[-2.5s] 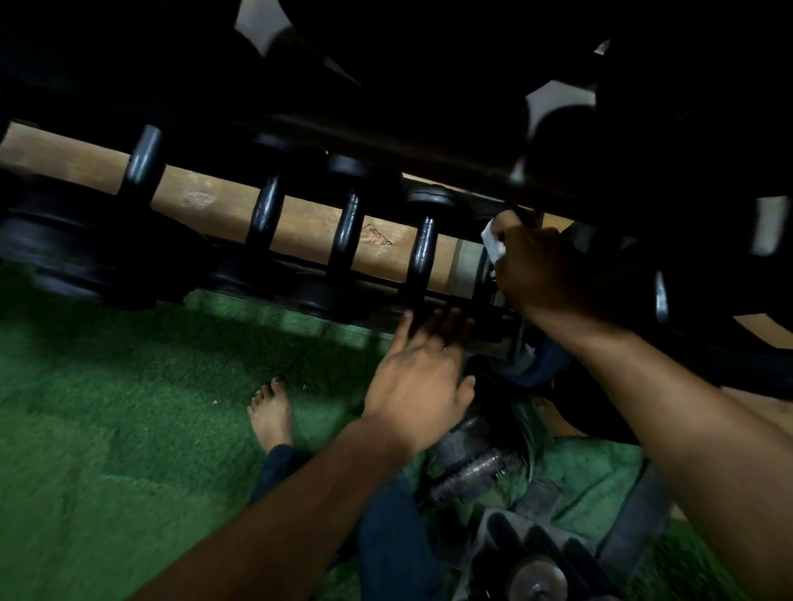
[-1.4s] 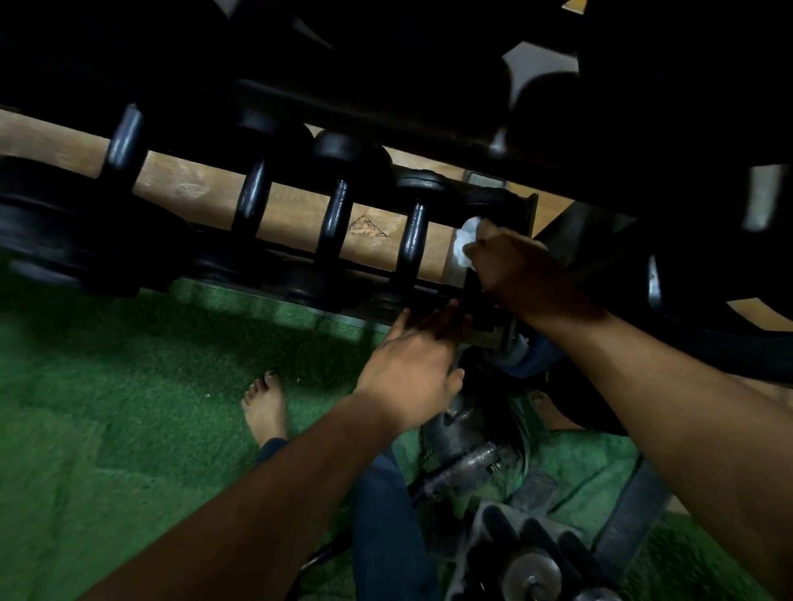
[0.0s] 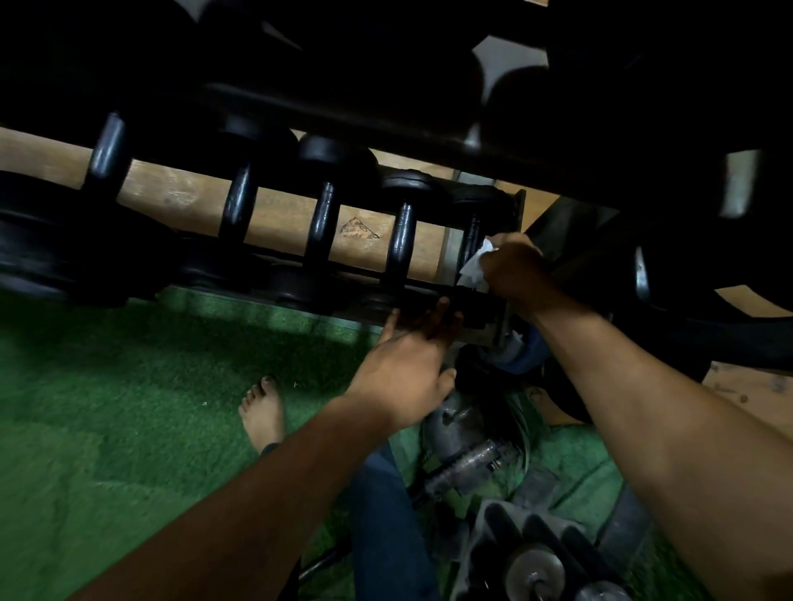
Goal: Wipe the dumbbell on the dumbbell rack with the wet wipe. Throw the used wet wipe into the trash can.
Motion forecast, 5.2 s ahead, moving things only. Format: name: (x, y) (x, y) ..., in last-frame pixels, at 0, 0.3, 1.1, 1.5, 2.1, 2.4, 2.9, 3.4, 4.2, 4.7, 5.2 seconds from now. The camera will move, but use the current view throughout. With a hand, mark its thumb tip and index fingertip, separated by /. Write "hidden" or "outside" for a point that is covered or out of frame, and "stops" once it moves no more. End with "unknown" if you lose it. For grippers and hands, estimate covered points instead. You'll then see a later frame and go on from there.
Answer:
white wet wipe: (476, 266) (468, 285) (472, 289) (472, 291) (471, 240) (451, 292) (483, 291) (481, 273) (478, 241) (380, 294) outside
left hand: (457, 363)/(461, 300) (456, 365)/(463, 301) (456, 363)/(462, 301) (454, 363)/(461, 301) (452, 365)/(460, 303) (453, 365)/(463, 300) (451, 364)/(460, 300) (450, 366)/(460, 303) (449, 362)/(451, 303) (348, 380)/(341, 310) outside
right hand: (488, 256)/(489, 245) (472, 283)/(488, 292) (481, 291)/(476, 282) (477, 291)/(492, 294) (482, 236)/(472, 222) (451, 291)/(444, 286) (498, 286)/(479, 297) (478, 290)/(468, 281) (482, 234)/(485, 219) (393, 280)/(396, 281) outside

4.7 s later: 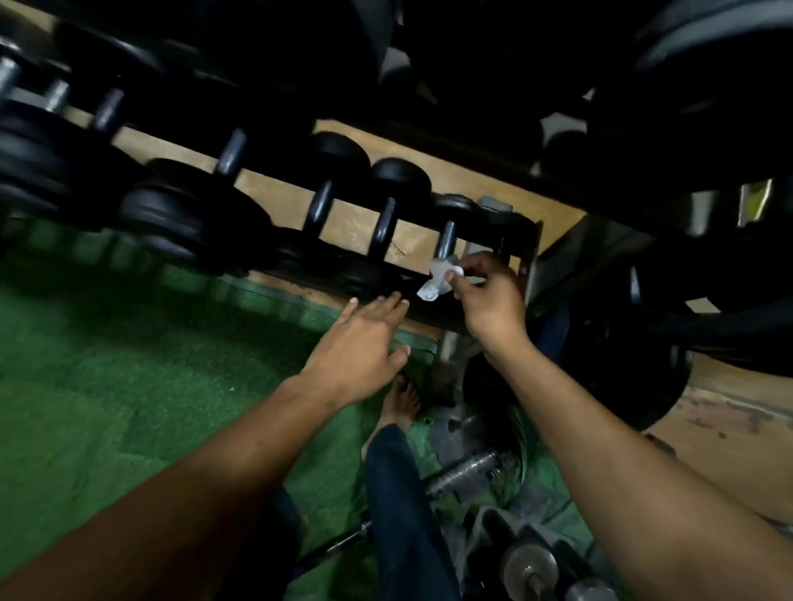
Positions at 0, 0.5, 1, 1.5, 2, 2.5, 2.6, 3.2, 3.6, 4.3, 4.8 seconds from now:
white wet wipe: (437, 279) (39, 224) hidden hidden hidden hidden hidden hidden hidden hidden hidden
left hand: (409, 343)/(404, 290) outside unknown
right hand: (449, 269)/(453, 269) (78, 208)/(81, 194) unknown

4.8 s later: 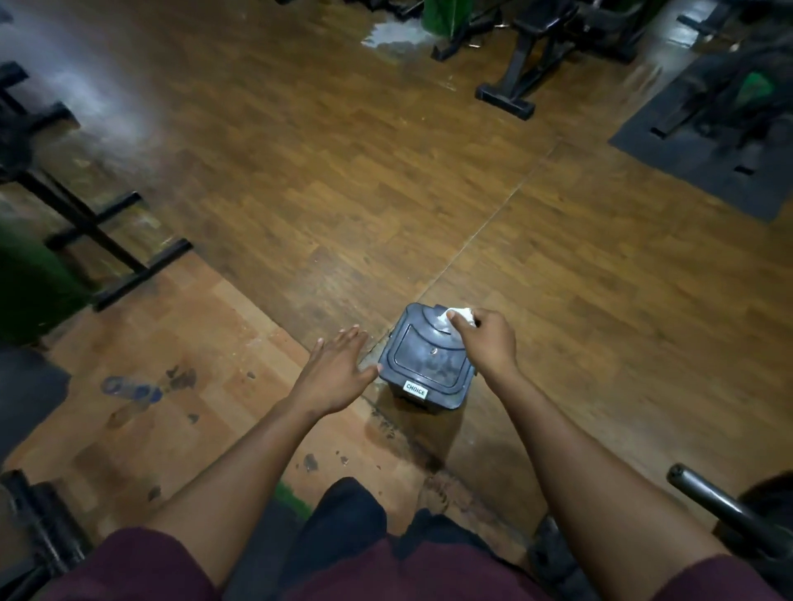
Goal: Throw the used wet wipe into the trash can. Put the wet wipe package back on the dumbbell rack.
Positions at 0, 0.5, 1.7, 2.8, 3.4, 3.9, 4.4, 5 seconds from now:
white wet wipe: (458, 317) (442, 311) (438, 332) (438, 376) (439, 346) hidden hidden hidden
dark grey trash can lid: (429, 354) (429, 354) (429, 354) (433, 348) (451, 317) (443, 331) (439, 347) (439, 347)
left hand: (379, 361)/(365, 327) (370, 313)/(367, 287) (375, 322)/(376, 311) (395, 359)/(392, 367) (409, 291)/(402, 297) (399, 305)/(389, 313) (390, 317)/(379, 324) (416, 317)/(408, 306)
right hand: (452, 311)/(474, 338) (438, 318)/(446, 327) (437, 336)/(441, 340) (439, 377)/(443, 388) (432, 351)/(444, 348) (439, 361)/(448, 357) (435, 341)/(449, 340) (466, 350)/(494, 344)

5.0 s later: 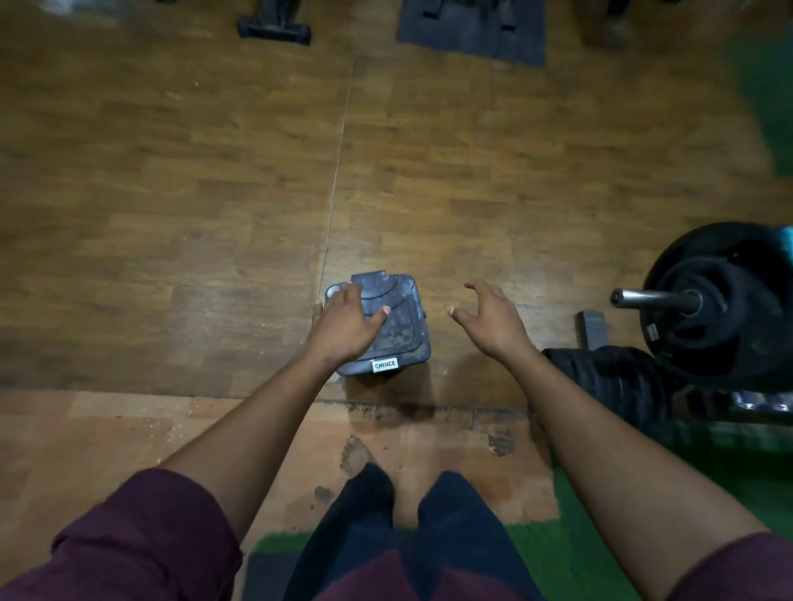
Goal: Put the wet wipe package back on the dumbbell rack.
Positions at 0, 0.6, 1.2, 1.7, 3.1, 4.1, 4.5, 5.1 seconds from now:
turquoise wet wipe package: (787, 242) (787, 242) (787, 242) (787, 242) (773, 265) (758, 269) stops
left hand: (388, 305)/(364, 298) (733, 333)/(676, 266) outside outside outside outside outside outside
right hand: (452, 307)/(467, 284) outside outside outside outside outside outside outside

